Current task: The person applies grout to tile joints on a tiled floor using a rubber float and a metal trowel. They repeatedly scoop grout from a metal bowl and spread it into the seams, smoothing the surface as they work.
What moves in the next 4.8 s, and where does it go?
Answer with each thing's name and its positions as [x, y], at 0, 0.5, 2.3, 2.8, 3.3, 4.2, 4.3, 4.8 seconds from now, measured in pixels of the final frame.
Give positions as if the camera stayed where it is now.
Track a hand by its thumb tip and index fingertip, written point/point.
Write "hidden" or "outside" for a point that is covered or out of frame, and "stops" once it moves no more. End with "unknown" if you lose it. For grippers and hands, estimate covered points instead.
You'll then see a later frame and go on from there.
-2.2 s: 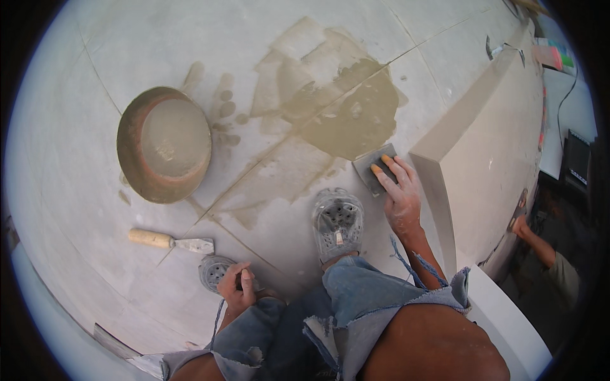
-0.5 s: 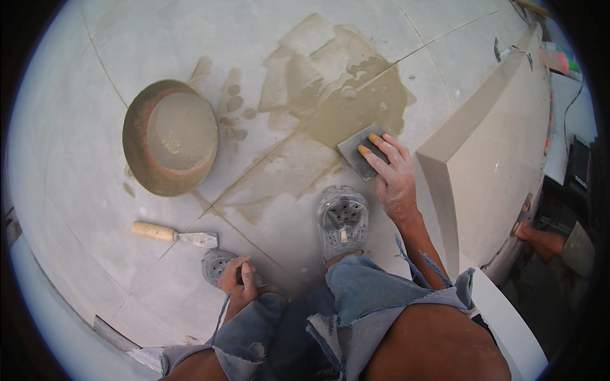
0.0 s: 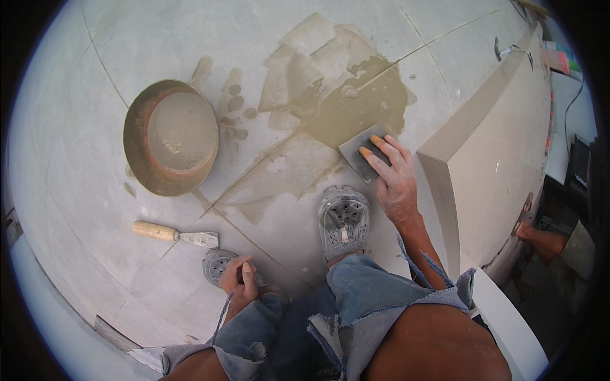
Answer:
dark gray rubber float: [367, 151] [354, 153] [327, 77] [331, 63] [404, 67] [354, 96] [363, 91] [406, 124]
left hand: [244, 263]/[246, 256] [244, 264]/[246, 255] [244, 263]/[246, 256] [244, 261]/[244, 254] [243, 261]/[245, 255] [241, 260]/[244, 254] [241, 260]/[244, 253] [172, 243]/[164, 228]
right hand: [385, 172]/[366, 152] [372, 174]/[352, 155] [328, 101]/[324, 76] [337, 85]/[332, 62] [406, 75]/[403, 62] [380, 99]/[356, 91] [387, 93]/[364, 84] [420, 129]/[407, 118]

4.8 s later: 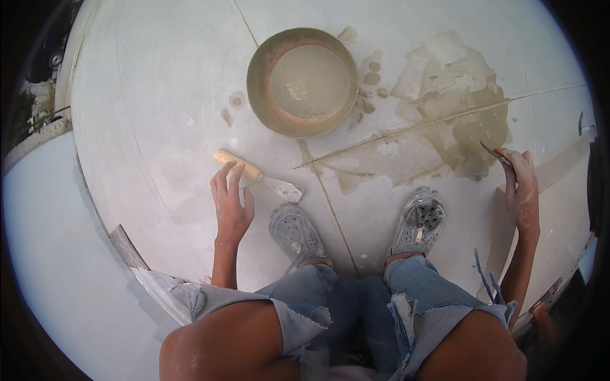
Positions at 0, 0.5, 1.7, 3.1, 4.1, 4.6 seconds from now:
dark gray rubber float: [497, 155] [458, 213] [456, 207] [419, 210] [449, 198] [447, 194]
metal trowel with wooden handle: [261, 177] [260, 186] [479, 103] [437, 112] [472, 107] [389, 137]
left hand: [246, 187]/[245, 170] [238, 202]/[237, 179] [468, 117]/[476, 93] [429, 130]/[434, 99] [459, 123]/[462, 101] [356, 161]/[373, 131]
right hand: [506, 163]/[499, 149] [463, 227]/[463, 211] [459, 226]/[465, 211] [426, 223]/[426, 212] [451, 214]/[457, 197] [453, 211]/[456, 194]

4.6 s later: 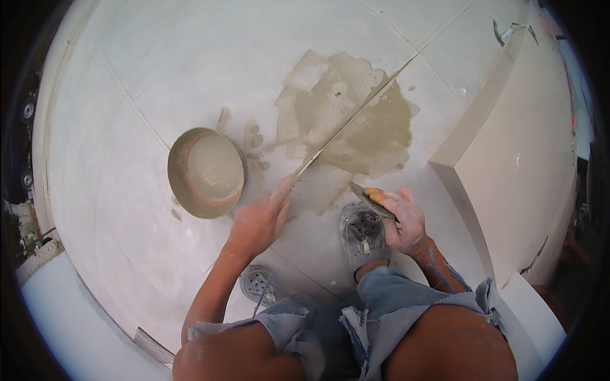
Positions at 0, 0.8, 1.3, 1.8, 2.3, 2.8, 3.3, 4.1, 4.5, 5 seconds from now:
dark gray rubber float: [373, 201] [381, 155] [390, 152] [350, 66] [378, 92] [386, 138] [378, 167] [383, 173] [383, 135] [396, 127]
metal trowel with wooden handle: [296, 178] [282, 239] [281, 260] [276, 257] [294, 240] [301, 178] [368, 110] [313, 160] [286, 235] [275, 253]
left hand: [283, 209]/[286, 178] [284, 256]/[281, 238] [287, 272]/[284, 258] [282, 269]/[280, 256] [299, 256]/[289, 241] [297, 208]/[290, 177] [362, 125]/[361, 101] [300, 196]/[303, 159] [288, 257]/[277, 229] [278, 270]/[276, 252]
right hand: [389, 212]/[377, 197] [396, 168]/[379, 154] [410, 163]/[388, 151] [378, 70]/[355, 63] [402, 100]/[383, 89] [402, 149]/[381, 135] [397, 185]/[376, 170] [403, 187]/[381, 172] [400, 149]/[378, 134] [411, 138]/[390, 122]

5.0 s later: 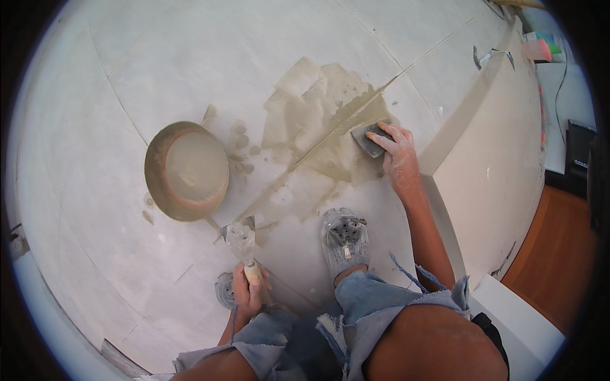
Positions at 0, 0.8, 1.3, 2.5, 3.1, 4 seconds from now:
dark gray rubber float: [374, 138] [361, 95] [308, 75] [336, 123] [377, 157] [384, 177]
metal trowel with wooden handle: [249, 261] [251, 262] [254, 261] [249, 262] [286, 197] [346, 118]
left hand: [254, 279]/[250, 261] [257, 279]/[249, 260] [260, 277]/[252, 260] [257, 276]/[246, 259] [282, 223]/[274, 194] [344, 129]/[341, 111]
right hand: [387, 149]/[368, 133] [387, 99]/[364, 90] [339, 80]/[314, 74] [360, 134]/[339, 121] [394, 173]/[378, 151] [402, 193]/[387, 170]

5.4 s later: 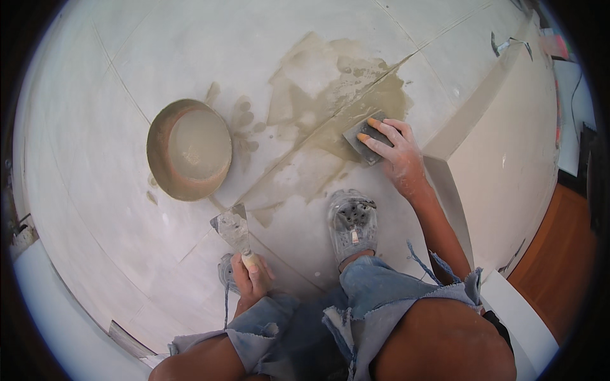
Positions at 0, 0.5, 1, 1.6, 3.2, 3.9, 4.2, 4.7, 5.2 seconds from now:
dark gray rubber float: [369, 137] [361, 114] [323, 56] [384, 154] [384, 161] [382, 135] [352, 172] [368, 178] [370, 178]
metal trowel with wooden handle: [245, 251] [251, 249] [253, 247] [254, 249] [252, 243] [257, 240] [320, 131] [370, 90] [320, 128]
left hand: [254, 268]/[248, 247] [255, 266]/[253, 249] [256, 263]/[255, 245] [257, 264]/[256, 247] [257, 262]/[252, 242] [262, 256]/[256, 237] [314, 157]/[314, 122] [367, 105]/[367, 87] [302, 154]/[307, 129]
right hand: [388, 153]/[365, 139] [382, 126]/[356, 109] [349, 58]/[326, 54] [400, 167]/[380, 150] [398, 178]/[378, 162] [397, 155]/[383, 132] [369, 190]/[357, 167] [382, 196]/[373, 172] [387, 198]/[375, 173]

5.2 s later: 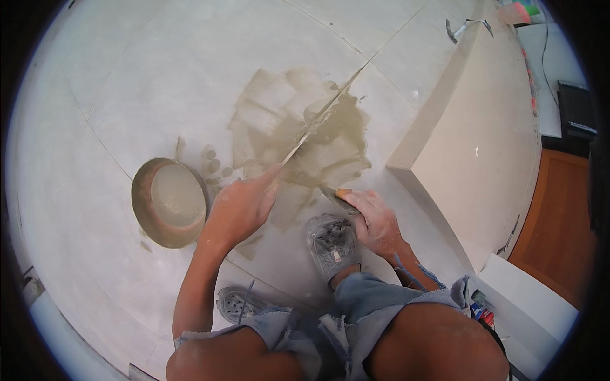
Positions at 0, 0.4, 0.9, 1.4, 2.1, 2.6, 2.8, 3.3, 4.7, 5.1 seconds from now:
dark gray rubber float: [340, 199] [338, 194] [340, 155] [365, 115] [306, 117] [256, 114] [246, 124] [278, 135] [337, 151] [356, 118]
metal trowel with wooden handle: [284, 163] [259, 193] [249, 274] [242, 277] [241, 274] [241, 273] [241, 272] [239, 275] stops
left hand: [271, 191]/[273, 165] [254, 219]/[251, 189] [256, 290]/[249, 271] [245, 291]/[243, 272] [245, 290]/[241, 273] [246, 288]/[240, 270] [245, 287]/[240, 269] stops
right hand: [361, 214]/[344, 194] [360, 206]/[340, 189] [358, 164]/[335, 150] [368, 126]/[366, 111] [312, 120]/[306, 105] [276, 107]/[259, 106] [268, 111]/[249, 113] [295, 125]/[274, 134] [353, 164]/[334, 146] [359, 132]/[356, 115]

